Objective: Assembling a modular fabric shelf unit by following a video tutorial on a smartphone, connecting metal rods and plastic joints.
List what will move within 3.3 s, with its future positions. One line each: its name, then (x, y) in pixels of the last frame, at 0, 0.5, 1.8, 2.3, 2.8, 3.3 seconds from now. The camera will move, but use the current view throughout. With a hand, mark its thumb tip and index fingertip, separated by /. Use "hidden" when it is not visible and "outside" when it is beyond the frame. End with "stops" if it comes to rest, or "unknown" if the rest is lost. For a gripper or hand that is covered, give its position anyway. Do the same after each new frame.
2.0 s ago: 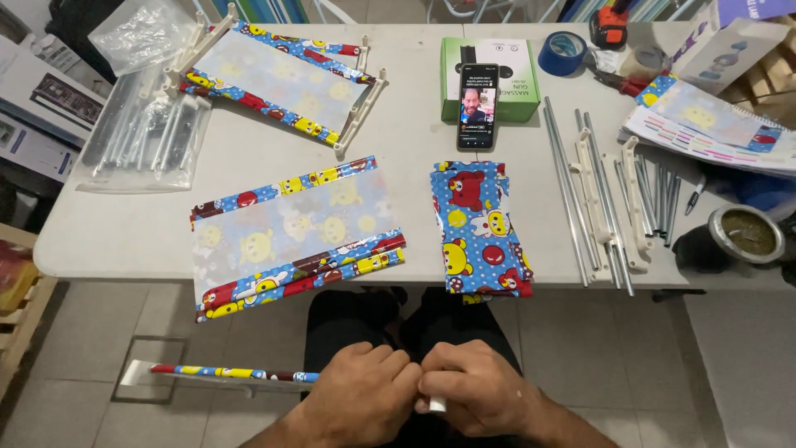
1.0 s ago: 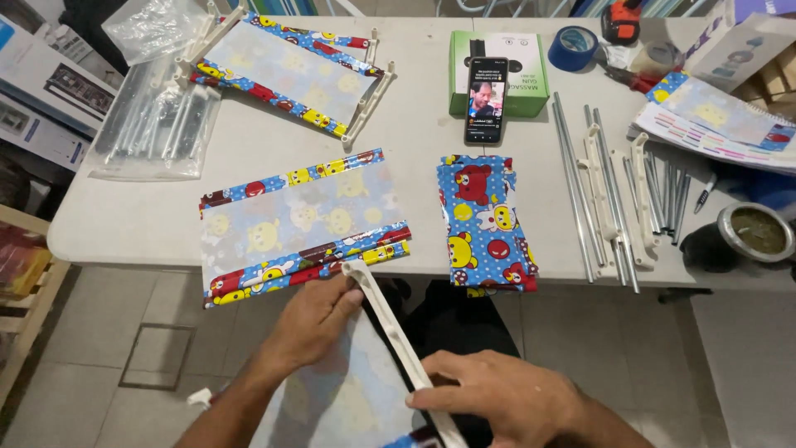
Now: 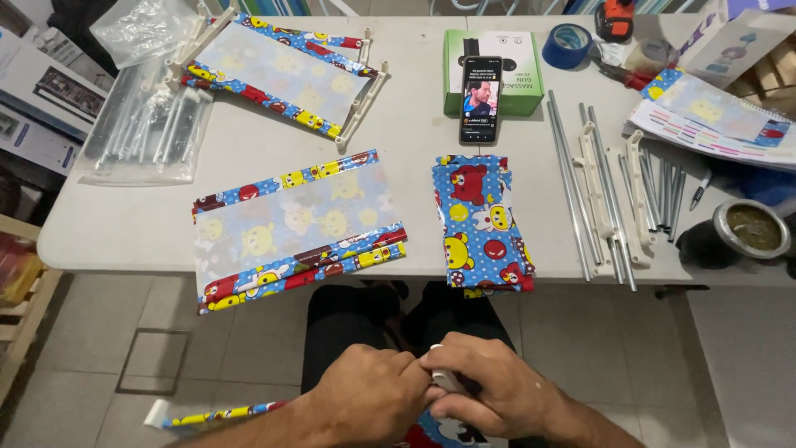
cartoon-print fabric panel: (417, 432) (224, 426) (218, 427) (396, 425) (381, 416) (384, 414)
white plastic connector bar: (444, 377) (459, 406) (464, 402) (570, 345) (623, 188) (620, 179)
white plastic connector bar: (157, 413) (144, 414) (136, 420) (158, 430) (159, 433) (151, 436)
left hand: (441, 393)/(416, 382) (440, 420)/(422, 410) (457, 405)/(435, 400) (416, 372)/(390, 369) (387, 358)/(360, 366) (388, 367)/(361, 373)
right hand: (434, 402)/(423, 364) (425, 437)/(453, 404) (424, 445)/(464, 401) (577, 261)/(574, 274) (676, 228)/(720, 228) (632, 218)/(634, 217)

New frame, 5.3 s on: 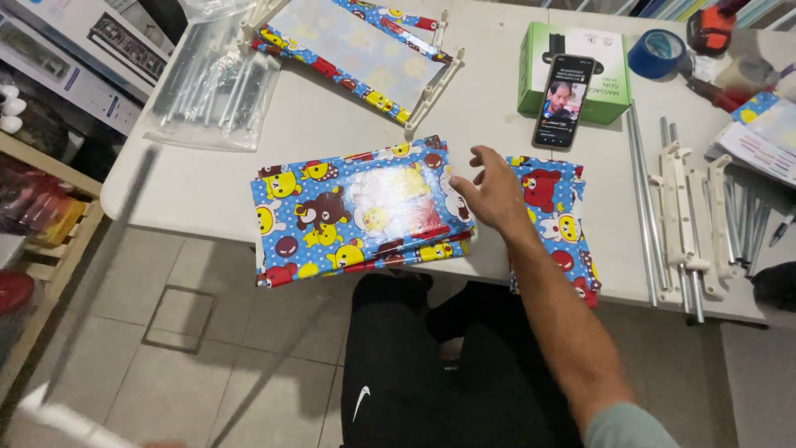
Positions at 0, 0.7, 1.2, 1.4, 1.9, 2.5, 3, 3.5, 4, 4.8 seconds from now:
white plastic connector bar: hidden (456, 253) (441, 255) (469, 259) (454, 268) (364, 313) (415, 309) (516, 368) (547, 384) (597, 346)
long metal rod: hidden (763, 288) (754, 257) (768, 280) (761, 261) (685, 167) (688, 186) stops
long metal rod: hidden (598, 86) (582, 82) (609, 81) (577, 90) (524, 160) (635, 262) (725, 332) (738, 386) outside
right hand: (451, 186)/(468, 158) (659, 344)/(595, 354) (660, 329)/(597, 344) (677, 346)/(614, 359) (682, 337)/(619, 353) (688, 262)/(709, 230) (653, 265)/(670, 226) (646, 332)/(603, 342) (692, 365)/(631, 381) outside/(735, 383)

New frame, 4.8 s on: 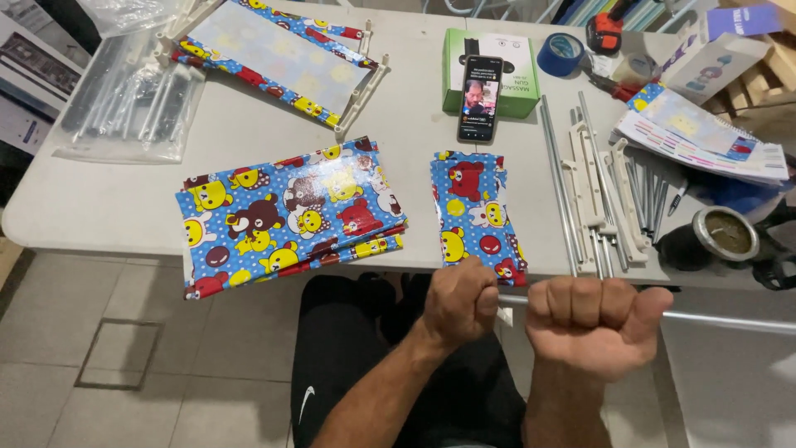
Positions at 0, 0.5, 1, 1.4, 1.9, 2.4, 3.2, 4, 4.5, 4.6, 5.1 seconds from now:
white plastic connector bar: (502, 314) (389, 369) (415, 338) (421, 287) (478, 266) (550, 210) (558, 199) stops
long metal rod: (678, 317) (627, 277) (627, 147) (619, 176) stops
cartoon-print fabric panel: (276, 60) (276, 60) (276, 60) (276, 60) (276, 60) (276, 60) (276, 51) (276, 44) (291, 213) (320, 256) (238, 326)
white plastic connector bar: (361, 96) (361, 96) (361, 96) (361, 96) (361, 96) (361, 96) (361, 91) (360, 99) (332, 68) (422, 176) (443, 318)
white plastic connector bar: (193, 19) (193, 19) (193, 19) (193, 19) (193, 19) (193, 19) (194, 7) outside (176, 70) (170, 96) (128, 308)
left hand: (494, 289)/(492, 287) (395, 284)/(406, 291) (422, 382)/(429, 373) (422, 321)/(430, 305) (456, 337)/(464, 328) (415, 278)/(418, 265) (281, 84)/(280, 93) (269, 76)/(266, 78) (177, 227)/(194, 223) (210, 253)/(228, 244) (414, 328)/(401, 312)
right hand: (662, 296)/(607, 326) (724, 311)/(725, 321) (616, 223)/(621, 202) (572, 235)/(575, 214) (527, 288)/(520, 272) (551, 244)/(564, 237) (551, 213)/(568, 212) (493, 124)/(481, 105) (498, 120)/(492, 109) (492, 148)/(473, 135) (423, 319)/(439, 305)

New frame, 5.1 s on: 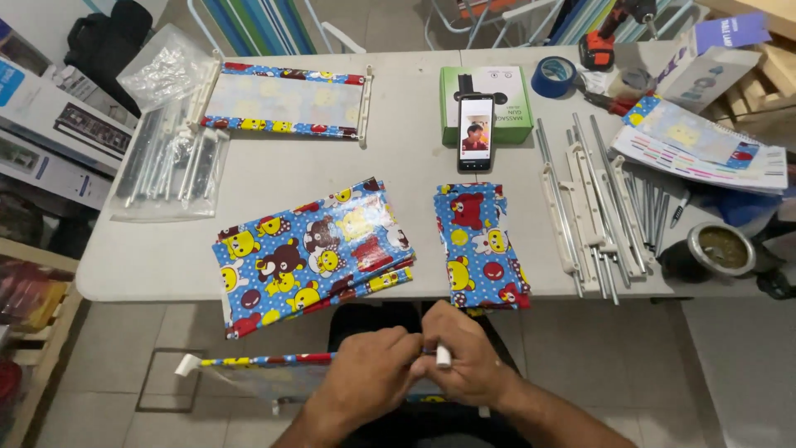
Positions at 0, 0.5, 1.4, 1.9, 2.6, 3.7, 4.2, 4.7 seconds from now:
cartoon-print fabric panel: (274, 373) (294, 363) (304, 382) (375, 427) (267, 397) (282, 383) (385, 401) (374, 397)
white plastic connector bar: (444, 357) (455, 388) (424, 311) (426, 369) (434, 364) (470, 365) (501, 329) (596, 188)
white plastic connector bar: (188, 366) (226, 357) (209, 404) (305, 397) (201, 392) (213, 362) (199, 419) (187, 436)
left hand: (421, 366)/(410, 351) (447, 371)/(434, 368) (400, 312)/(394, 321) (426, 338)/(424, 347) (434, 372)/(418, 363) (466, 377)/(452, 367) (421, 342)/(398, 353) (388, 330)/(366, 351)
right hand: (420, 368)/(436, 350) (435, 398)/(437, 370) (430, 360)/(422, 280) (418, 418)/(427, 397) (428, 397)/(413, 347) (438, 407)/(463, 365) (500, 298)/(511, 301) (599, 254)/(613, 241)

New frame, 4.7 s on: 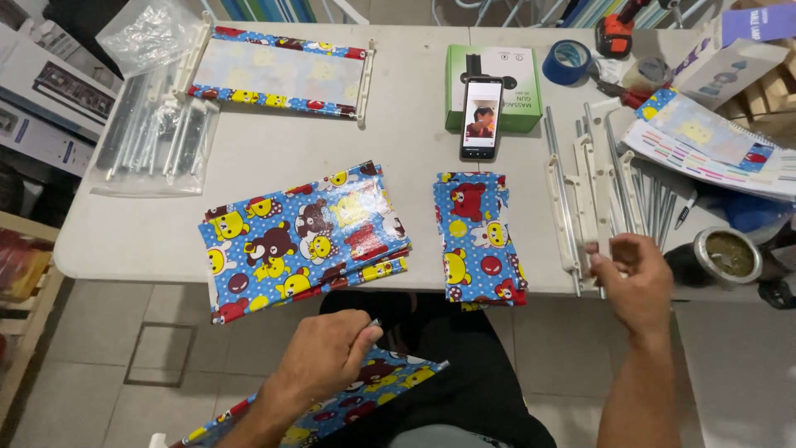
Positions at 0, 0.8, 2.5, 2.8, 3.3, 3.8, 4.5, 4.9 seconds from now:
cartoon-print fabric panel: (361, 392) (288, 401) (300, 235) stops
white plastic connector bar: (602, 187) (593, 209) stops
white plastic connector bar: (158, 441) (200, 423) outside (256, 267) (416, 206) (300, 256) (459, 304) (469, 357)
long metal rod: hidden hidden (50, 424) (439, 186) (615, 196) (604, 142) (603, 171) (603, 171)
long metal rod: hidden hidden outside (281, 120) (484, 83) (419, 111) (610, 249) (633, 293)
left hand: (377, 328)/(353, 348) (424, 323)/(403, 326) outside (286, 292)/(307, 299) (436, 230)/(446, 260) (318, 281)/(329, 301) (460, 309)/(455, 295) (448, 248)/(464, 248)
right hand: (600, 256)/(615, 243) (428, 366)/(420, 321) (368, 188)/(386, 161) (363, 304)/(359, 257) (536, 241)/(501, 264) (623, 215)/(627, 199) (543, 251)/(513, 251) (564, 282)/(519, 295)

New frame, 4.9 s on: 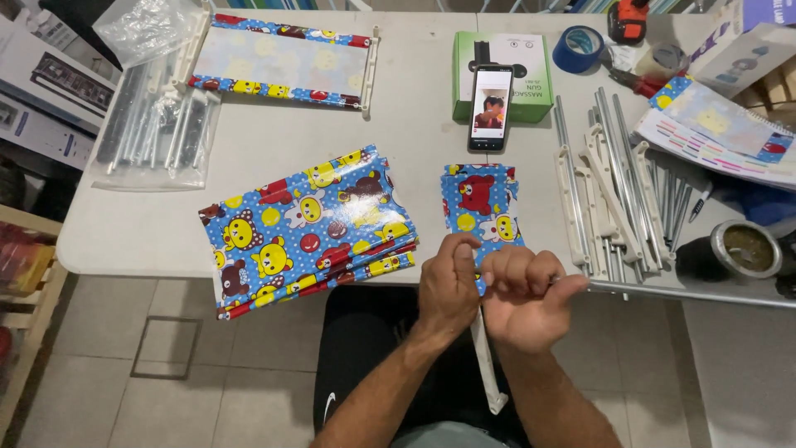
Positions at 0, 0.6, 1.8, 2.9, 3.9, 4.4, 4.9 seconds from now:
white plastic connector bar: (484, 355) (442, 367) (435, 348) (637, 178) (646, 192) stops
long metal rod: (659, 292) (675, 334) (627, 160) (627, 151) stops
assembled fabric shelf tier: (281, 60) (281, 60) (281, 60) (281, 60) (281, 60) (282, 58) (301, 54)
left hand: (462, 243)/(478, 243) (503, 249)/(512, 273) (430, 359)/(448, 363) (423, 324)/(429, 315) (322, 123)/(317, 123) (295, 96)/(294, 105) (297, 90)/(295, 100)
right hand: (585, 279)/(536, 292) (599, 320)/(563, 323) (626, 242)/(637, 216) (651, 220)/(655, 206) (542, 139)/(529, 151) stops

